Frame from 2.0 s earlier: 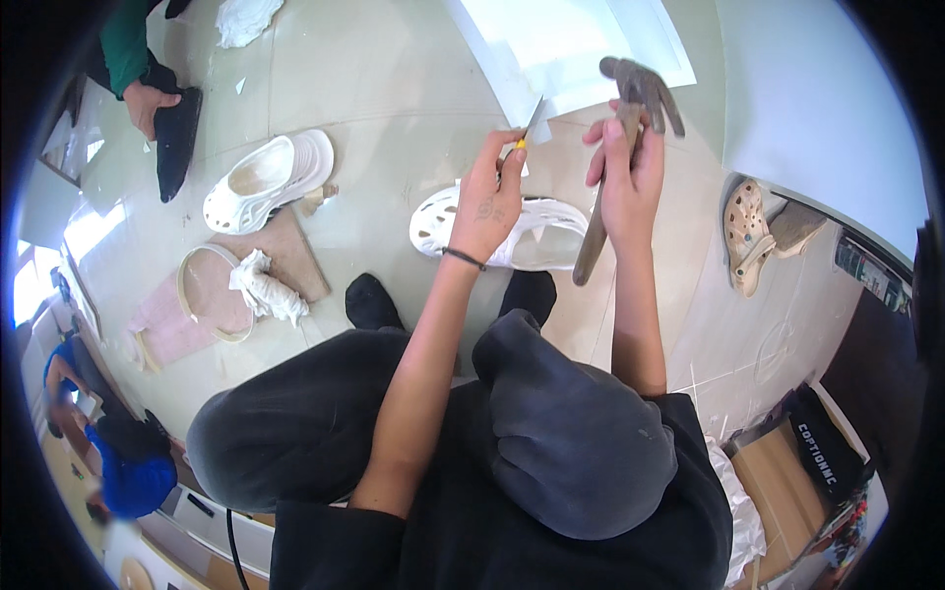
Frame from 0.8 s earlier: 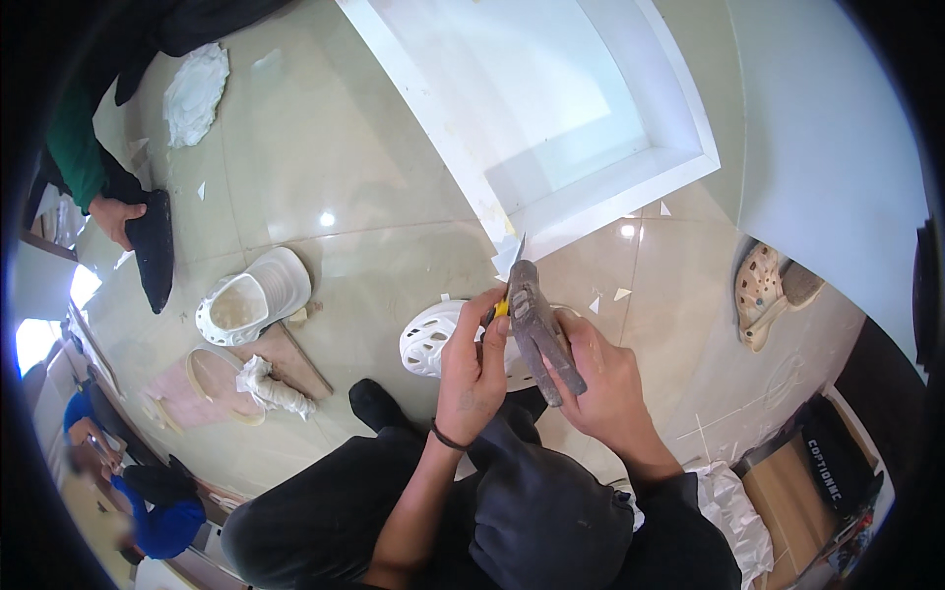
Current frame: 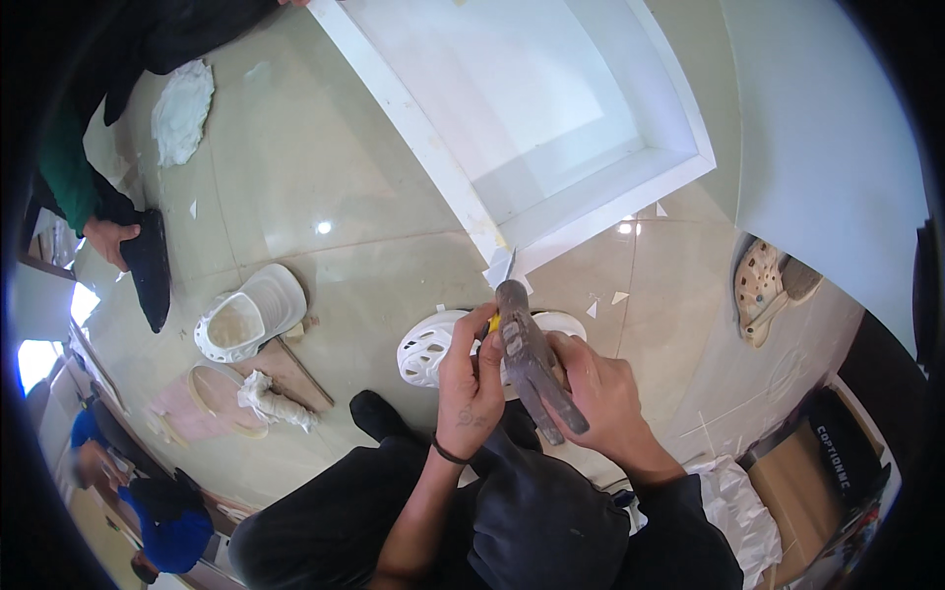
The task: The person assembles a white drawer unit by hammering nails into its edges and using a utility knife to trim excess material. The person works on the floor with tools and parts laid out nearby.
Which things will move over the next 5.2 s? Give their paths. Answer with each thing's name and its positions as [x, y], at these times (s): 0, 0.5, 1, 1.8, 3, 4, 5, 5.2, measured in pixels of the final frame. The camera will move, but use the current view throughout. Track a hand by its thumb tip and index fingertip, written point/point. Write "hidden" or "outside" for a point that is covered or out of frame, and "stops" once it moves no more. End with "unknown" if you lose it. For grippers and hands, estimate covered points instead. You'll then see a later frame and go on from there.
claw hammer with wooden handle: [537, 366] [537, 357] [535, 363] [576, 334] [575, 293] hidden hidden hidden
yellow utility knife: [493, 320] [491, 332] [506, 275] [505, 314] [493, 277] [490, 268] [487, 266] hidden
left hand: [494, 337]/[496, 306] [490, 346]/[494, 309] [487, 351]/[489, 317] [508, 331]/[504, 305] [494, 295]/[493, 272] [486, 283]/[490, 264] stops
right hand: [528, 376]/[542, 330] [526, 373]/[541, 324] [524, 376]/[538, 329] [557, 360]/[566, 321] [550, 312]/[570, 278] [553, 303]/[569, 279] [543, 305]/[564, 278] [543, 321]/[564, 288]

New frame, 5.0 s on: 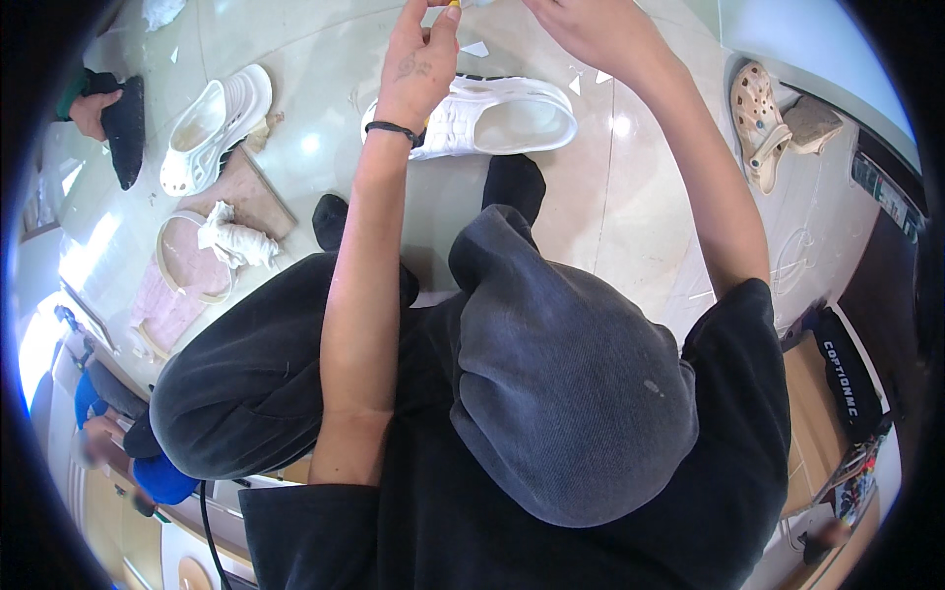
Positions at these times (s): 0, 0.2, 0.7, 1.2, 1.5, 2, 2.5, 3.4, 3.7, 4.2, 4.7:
yellow utility knife: [453, 4] hidden hidden hidden hidden hidden hidden [470, 5] stops
left hand: [449, 13]/[454, 9] [451, 13]/[457, 8] [449, 12]/[456, 10] [452, 13]/[457, 11] [450, 13]/[457, 11] [449, 12]/[455, 9] [452, 12]/[455, 7] [473, 10]/[469, 1] stops

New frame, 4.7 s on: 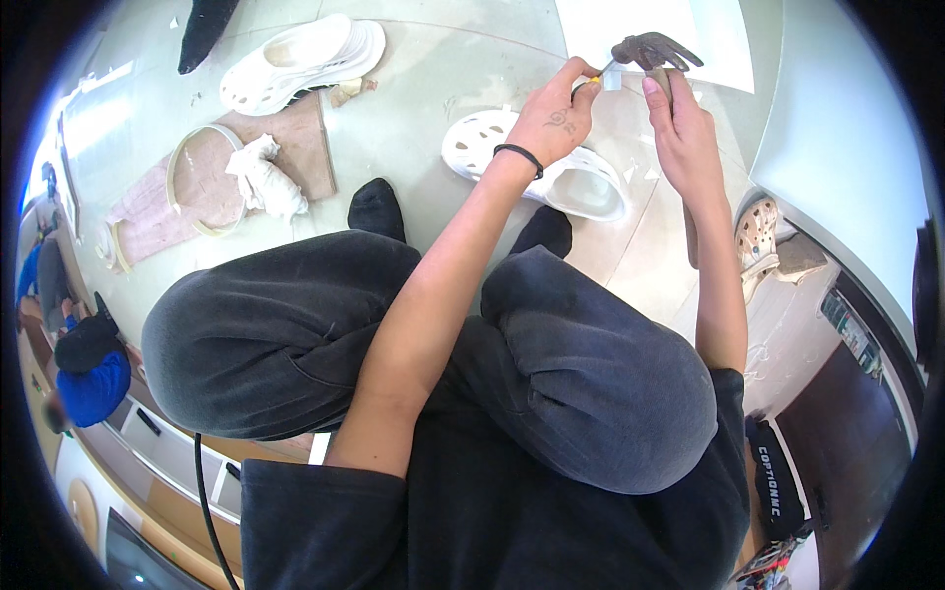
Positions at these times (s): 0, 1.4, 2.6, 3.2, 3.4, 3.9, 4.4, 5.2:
claw hammer with wooden handle: [666, 97] [676, 91] [686, 92] [687, 89] [670, 85] [699, 241] [704, 251] [696, 249]
left hand: [595, 87]/[593, 76] [594, 85]/[590, 75] [594, 91]/[591, 82] [592, 86]/[589, 76] [592, 85]/[589, 75] [578, 81]/[576, 75] stops

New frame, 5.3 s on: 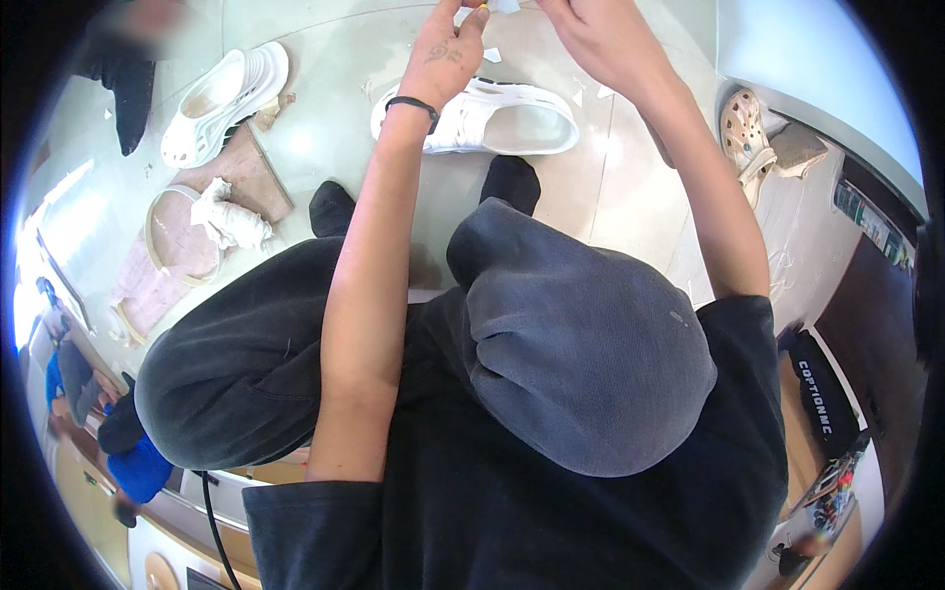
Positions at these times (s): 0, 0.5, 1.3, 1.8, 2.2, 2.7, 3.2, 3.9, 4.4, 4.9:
left hand: [475, 15]/[475, 11] [473, 16]/[476, 12] [473, 14]/[476, 12] [475, 15]/[479, 13] [473, 14]/[477, 13] [465, 18]/[463, 26] [470, 17]/[472, 29] [477, 14]/[478, 28] [477, 15]/[478, 30] [470, 17]/[468, 30]

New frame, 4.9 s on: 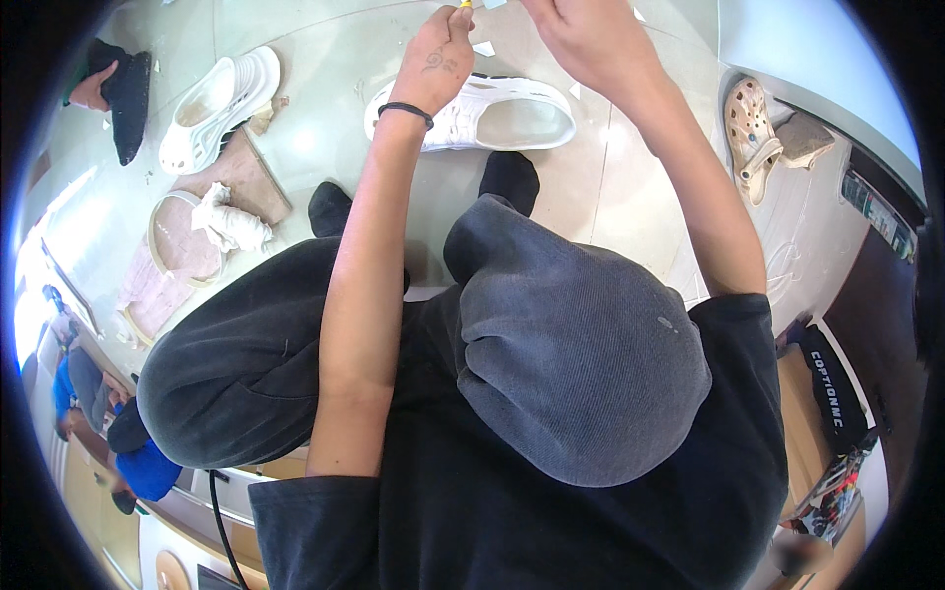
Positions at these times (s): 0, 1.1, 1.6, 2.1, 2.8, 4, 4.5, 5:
claw hammer with wooden handle: [650, 147] [599, 28] [598, 70] [539, 89] [635, 101] [616, 98] stops
yellow utility knife: [465, 4] [483, 33] [484, 49] [481, 70] [477, 64] outside [617, 72] [620, 76]
left hand: [458, 14]/[458, 26] [485, 33]/[475, 53] [487, 44]/[474, 59] [488, 57]/[476, 68] [477, 49]/[474, 67] outside [385, 46]/[379, 23] [474, 11]/[457, 12]
right hand: outside [566, 43]/[559, 37] [565, 74]/[565, 63] [516, 93]/[533, 55] [607, 90]/[621, 88] outside [612, 52]/[614, 70] [607, 64]/[629, 80]

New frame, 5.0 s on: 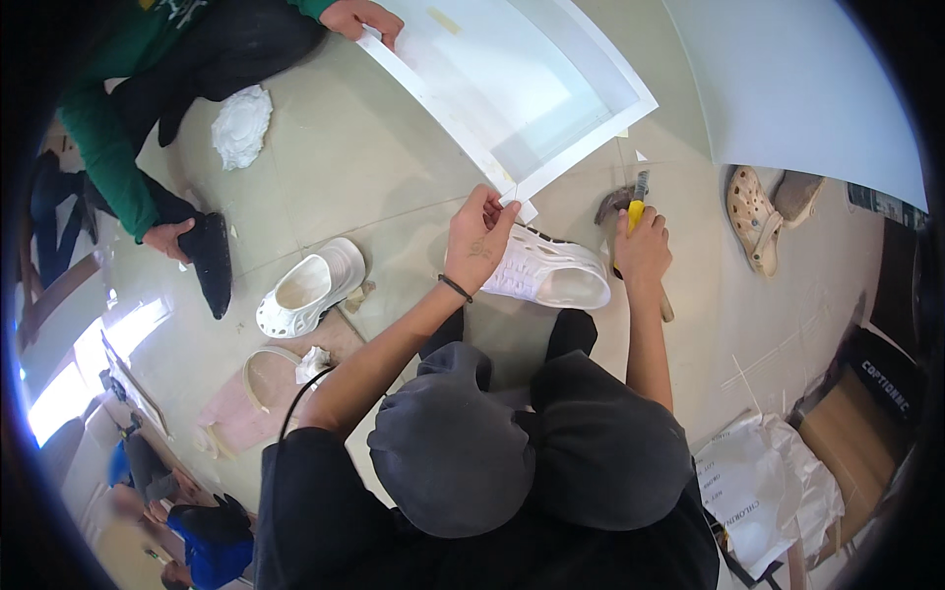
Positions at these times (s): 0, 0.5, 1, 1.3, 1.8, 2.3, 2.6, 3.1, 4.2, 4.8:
yellow utility knife: [635, 218] [614, 237] stops
small triangular edge-band offcut: [505, 199] [445, 189] [395, 211] stops
left hand: [515, 207]/[501, 207] [443, 189]/[443, 203] [507, 201]/[514, 173] [507, 208]/[513, 177] [508, 208]/[515, 179] [511, 203]/[510, 182] [511, 200]/[513, 178] [518, 199]/[518, 177] stops
right hand: [623, 212]/[643, 218] [557, 225]/[561, 220] [531, 207]/[521, 215] [530, 205]/[522, 217] [534, 202]/[541, 191] [532, 206]/[526, 186] [536, 202]/[529, 187] [534, 195]/[528, 186] [533, 201]/[537, 210] [539, 201]/[537, 211]

